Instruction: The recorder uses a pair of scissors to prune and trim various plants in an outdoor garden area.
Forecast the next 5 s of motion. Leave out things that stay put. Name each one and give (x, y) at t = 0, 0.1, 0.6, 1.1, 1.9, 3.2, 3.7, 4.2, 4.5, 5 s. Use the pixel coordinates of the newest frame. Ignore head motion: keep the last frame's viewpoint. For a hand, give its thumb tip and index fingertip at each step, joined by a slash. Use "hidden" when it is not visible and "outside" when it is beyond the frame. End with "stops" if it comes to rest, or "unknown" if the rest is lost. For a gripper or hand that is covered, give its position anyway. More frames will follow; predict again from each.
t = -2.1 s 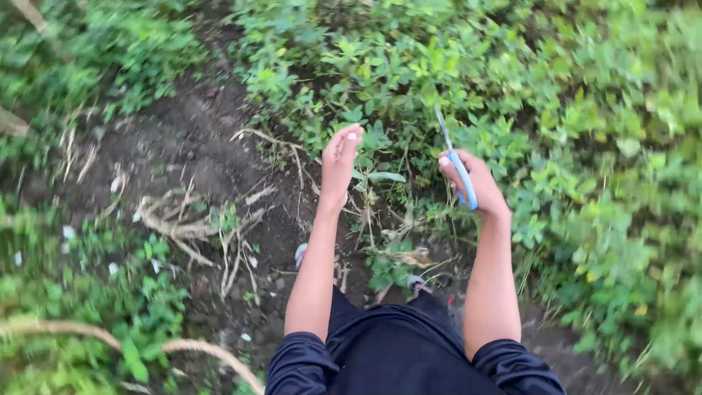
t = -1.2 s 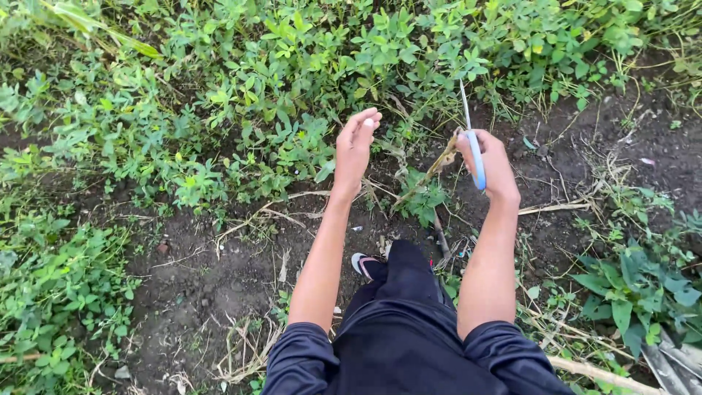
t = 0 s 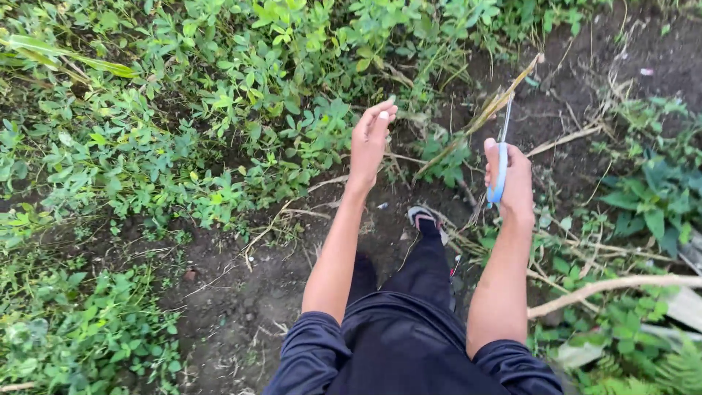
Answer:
blue-handled scissors: (502, 148) (490, 159) (439, 181) (342, 147) (204, 130) (190, 132) (217, 149) stops
left hand: (384, 114)/(391, 101) (379, 125)/(386, 113) (349, 145)/(358, 132) (229, 172)/(233, 157) (84, 212)/(90, 196) (122, 159)/(132, 152) (183, 146)/(188, 142) (196, 146)/(197, 141) stops
right hand: (489, 142)/(488, 152) (477, 154)/(476, 165) (424, 178)/(427, 186) (330, 150)/(337, 157) (192, 142)/(203, 140) (181, 139)/(189, 140) (206, 153)/(219, 158) stops

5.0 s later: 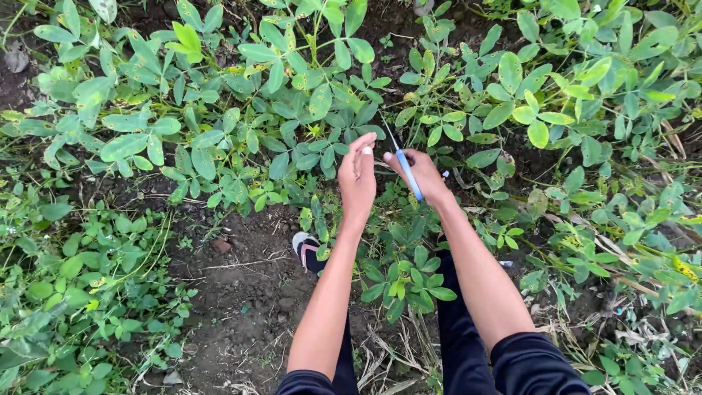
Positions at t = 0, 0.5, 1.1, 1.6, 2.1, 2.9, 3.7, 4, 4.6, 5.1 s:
blue-handled scissors: (400, 156) (425, 169) (534, 276) outside hidden hidden hidden hidden hidden hidden
left hand: (367, 150)/(371, 136) (380, 165)/(385, 149) (399, 271)/(408, 243) outside unknown
right hand: (385, 156)/(391, 166) (409, 172)/(418, 187) (508, 286)/(510, 290) outside unknown

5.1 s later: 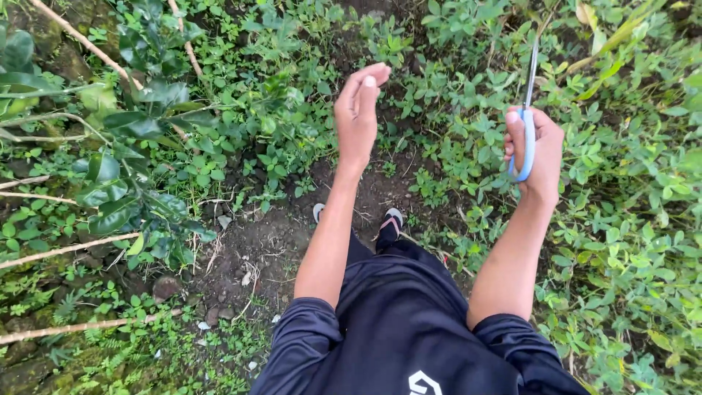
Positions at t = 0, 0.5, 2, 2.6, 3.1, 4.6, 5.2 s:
blue-handled scissors: (526, 113) (383, 69) (193, 128) (187, 199) (151, 188) (119, 225) (110, 221)
left hand: (372, 79)/(383, 67) (254, 77)/(267, 64) (109, 225)/(113, 207) (74, 260)/(83, 244) (56, 269)/(60, 254) (100, 205)/(100, 202) (108, 205)/(103, 205)
right hand: (510, 113)/(508, 114) (367, 73)/(371, 74) (185, 146)/(191, 136) (177, 214)/(186, 201) (147, 204)/(152, 192) (107, 229)/(123, 236) (97, 224)/(114, 231)

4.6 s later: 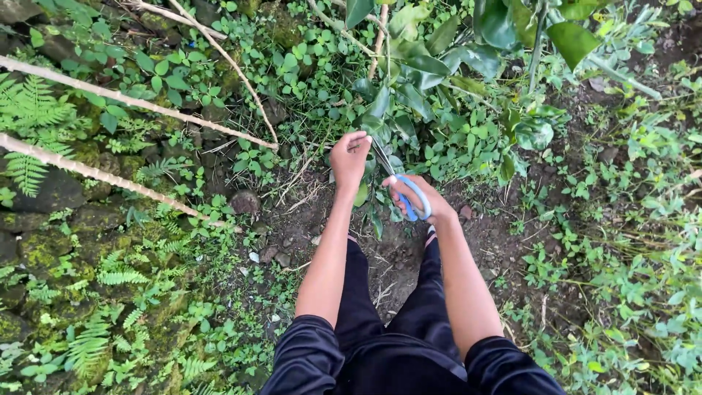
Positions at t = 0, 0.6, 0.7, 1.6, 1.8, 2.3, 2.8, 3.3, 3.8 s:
blue-handled scissors: (397, 179) (390, 169) (387, 167) (411, 176) (435, 184) (494, 191) (465, 194) (415, 182) (414, 181)
left hand: (368, 138)/(364, 132) (364, 138)/(356, 133) (361, 139)/(352, 136) (351, 148)/(347, 144) (352, 156)/(347, 151) (387, 164)/(388, 158) (382, 167)/(378, 160) (376, 146)/(367, 138) (375, 141)/(368, 133)
right hand: (390, 178)/(383, 187) (384, 166)/(379, 178) (379, 166)/(376, 177) (402, 181)/(407, 190) (423, 188)/(423, 197) (482, 194)/(486, 206) (455, 197)/(460, 209) (408, 186)/(403, 192) (408, 183)/(402, 193)

